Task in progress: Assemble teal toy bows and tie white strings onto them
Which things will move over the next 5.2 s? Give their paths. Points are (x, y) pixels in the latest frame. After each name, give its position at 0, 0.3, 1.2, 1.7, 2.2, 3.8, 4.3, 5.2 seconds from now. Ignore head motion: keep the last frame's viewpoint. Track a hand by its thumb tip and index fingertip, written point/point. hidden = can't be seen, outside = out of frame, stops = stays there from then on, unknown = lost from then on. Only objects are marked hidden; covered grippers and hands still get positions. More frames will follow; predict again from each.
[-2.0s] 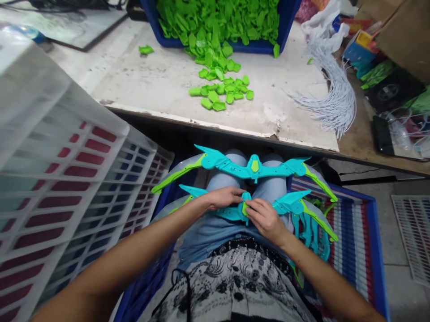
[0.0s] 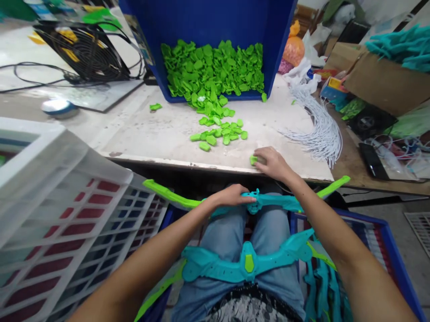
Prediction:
teal toy bow with green tips: (254, 200) (255, 205) (256, 205) (254, 207) stops
teal toy bow with green tips: (249, 266) (249, 266) (249, 266) (249, 266) (248, 262) (252, 240) (241, 248) (236, 244)
green plastic cap: (249, 263) (249, 263) (249, 263) (249, 263) (249, 259) hidden (242, 244) (246, 244)
green plastic cap: (253, 160) (254, 172) (254, 214) hidden hidden hidden hidden hidden
green plastic cap: hidden hidden hidden hidden (214, 148) (252, 247) hidden hidden
left hand: (257, 201)/(247, 203) (257, 200)/(254, 200) (258, 209)/(254, 199) (248, 216)/(261, 205) (245, 281)/(249, 242) unknown
right hand: (257, 161)/(252, 156) (256, 179)/(252, 176) (252, 212)/(256, 197) (227, 158)/(224, 158) (216, 158)/(214, 159) (250, 247)/(252, 223) (322, 196)/(314, 193) (362, 237)/(361, 236)

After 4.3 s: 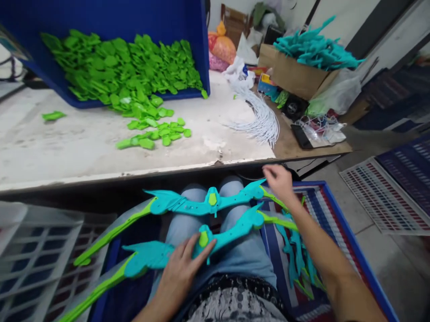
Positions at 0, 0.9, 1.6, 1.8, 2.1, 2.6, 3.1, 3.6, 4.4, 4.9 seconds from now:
teal toy bow with green tips: (204, 244) (198, 243) (209, 245) (210, 246) (212, 245) (211, 244) (202, 246) (206, 244) (204, 248) (196, 270)
white string: hidden (288, 165) (283, 178) (280, 178) (279, 179) (280, 180) (281, 202) (279, 251) (248, 270) (224, 285)
white string: hidden (291, 166) (291, 178) (289, 179) (288, 179) (288, 180) (285, 182) (284, 177) (285, 181) (288, 172)
left hand: (193, 258)/(214, 242) (206, 255)/(217, 239) (294, 242)/(293, 245) (296, 242)/(293, 246) (297, 243)/(294, 246) (301, 242)/(295, 245) (286, 246)/(281, 252) (272, 249)/(267, 257) unknown
right hand: (263, 172)/(259, 172) (299, 195)/(299, 195) (303, 242)/(299, 244) (301, 243)/(296, 243) (302, 242)/(297, 244) (300, 243)/(294, 241) (297, 238)/(295, 240) (300, 241)/(298, 243) (299, 246)/(298, 249) (299, 218)/(299, 217)

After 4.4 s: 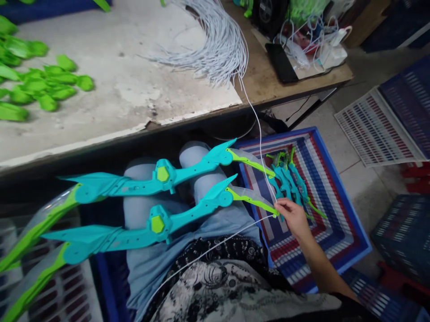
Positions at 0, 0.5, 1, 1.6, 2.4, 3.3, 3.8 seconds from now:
teal toy bow with green tips: (163, 179) (163, 179) (163, 179) (162, 177) (163, 177) (176, 180) (174, 178)
teal toy bow with green tips: (159, 228) (166, 242) (161, 243) stops
green plastic cap: (163, 174) (163, 174) (163, 174) (163, 174) (163, 174) (181, 187) (181, 187)
white string: (193, 247) (129, 286) stops
white string: (260, 134) (263, 121) (264, 117) (261, 120) (134, 229) (66, 224) (86, 210)
right hand: (276, 202)/(276, 204) (277, 175)/(277, 173) (275, 176)/(272, 176) (268, 179)/(272, 171) (197, 181)/(188, 169) (140, 192)/(129, 185) (139, 194)/(131, 184)

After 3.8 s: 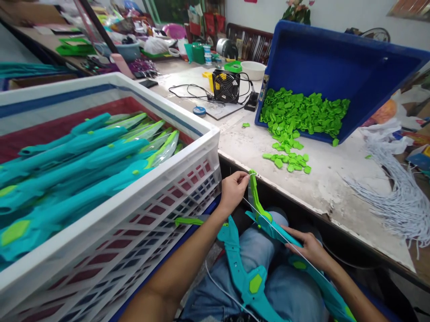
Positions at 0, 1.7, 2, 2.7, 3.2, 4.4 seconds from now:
teal toy bow with green tips: (300, 252) (277, 248) (285, 253) (291, 259) (298, 276) (299, 277)
white string: (296, 249) (276, 220) (298, 240) (311, 257) (319, 268) (292, 292)
left hand: (248, 176)/(249, 178) (250, 181)/(254, 185) (247, 174)/(245, 174) (245, 171)/(241, 175) (248, 181)/(249, 179) unknown
right hand: (286, 244)/(278, 226) (274, 146)/(274, 150) (241, 186)/(239, 189) (245, 175)/(240, 167) (248, 175)/(243, 178) (231, 213)/(227, 213)

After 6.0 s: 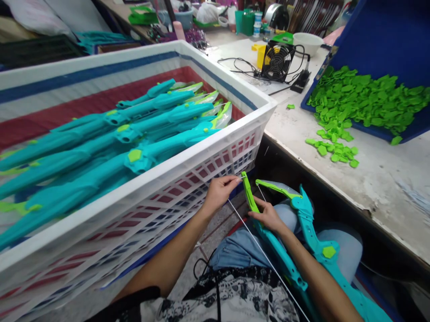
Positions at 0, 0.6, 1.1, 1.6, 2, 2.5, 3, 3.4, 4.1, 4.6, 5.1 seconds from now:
teal toy bow with green tips: (327, 255) (327, 255) (327, 255) (327, 255) (327, 255) (327, 255) (327, 255) (327, 255) (327, 255) (354, 293) (328, 246)
teal toy bow with green tips: (290, 268) (291, 272) (292, 280) (296, 279) (297, 279) (299, 270) (304, 276) (307, 275) (301, 281) (298, 280) (309, 289)
green plastic cap: hidden hidden hidden hidden (301, 274) hidden hidden hidden hidden (303, 277) (315, 284)
white string: (265, 255) (266, 256) (260, 257) (264, 249) (266, 247) (288, 254) (287, 248) (291, 250) (277, 256) (261, 253) (296, 294)
white string: (263, 197) (263, 197) (263, 197) (263, 197) (263, 197) (263, 197) (263, 197) (263, 197) (263, 197) (263, 197) (304, 242)
left hand: (241, 179)/(242, 180) (243, 179)/(241, 179) (246, 180)/(246, 175) (248, 175)/(250, 175) (251, 179)/(250, 176) (260, 166)/(257, 168) (261, 169)/(255, 170) (257, 167)/(254, 170) (257, 178)/(259, 179) (240, 211)/(241, 208) (290, 255)/(301, 257)
right hand: (248, 213)/(245, 194) (247, 214)/(245, 195) (253, 189)/(248, 182) (249, 178)/(244, 173) (259, 169)/(257, 173) (256, 175)/(251, 177) (259, 168)/(254, 168) (259, 169)/(252, 167) (260, 177)/(257, 180) (303, 216)/(306, 209) (324, 252)/(315, 226)

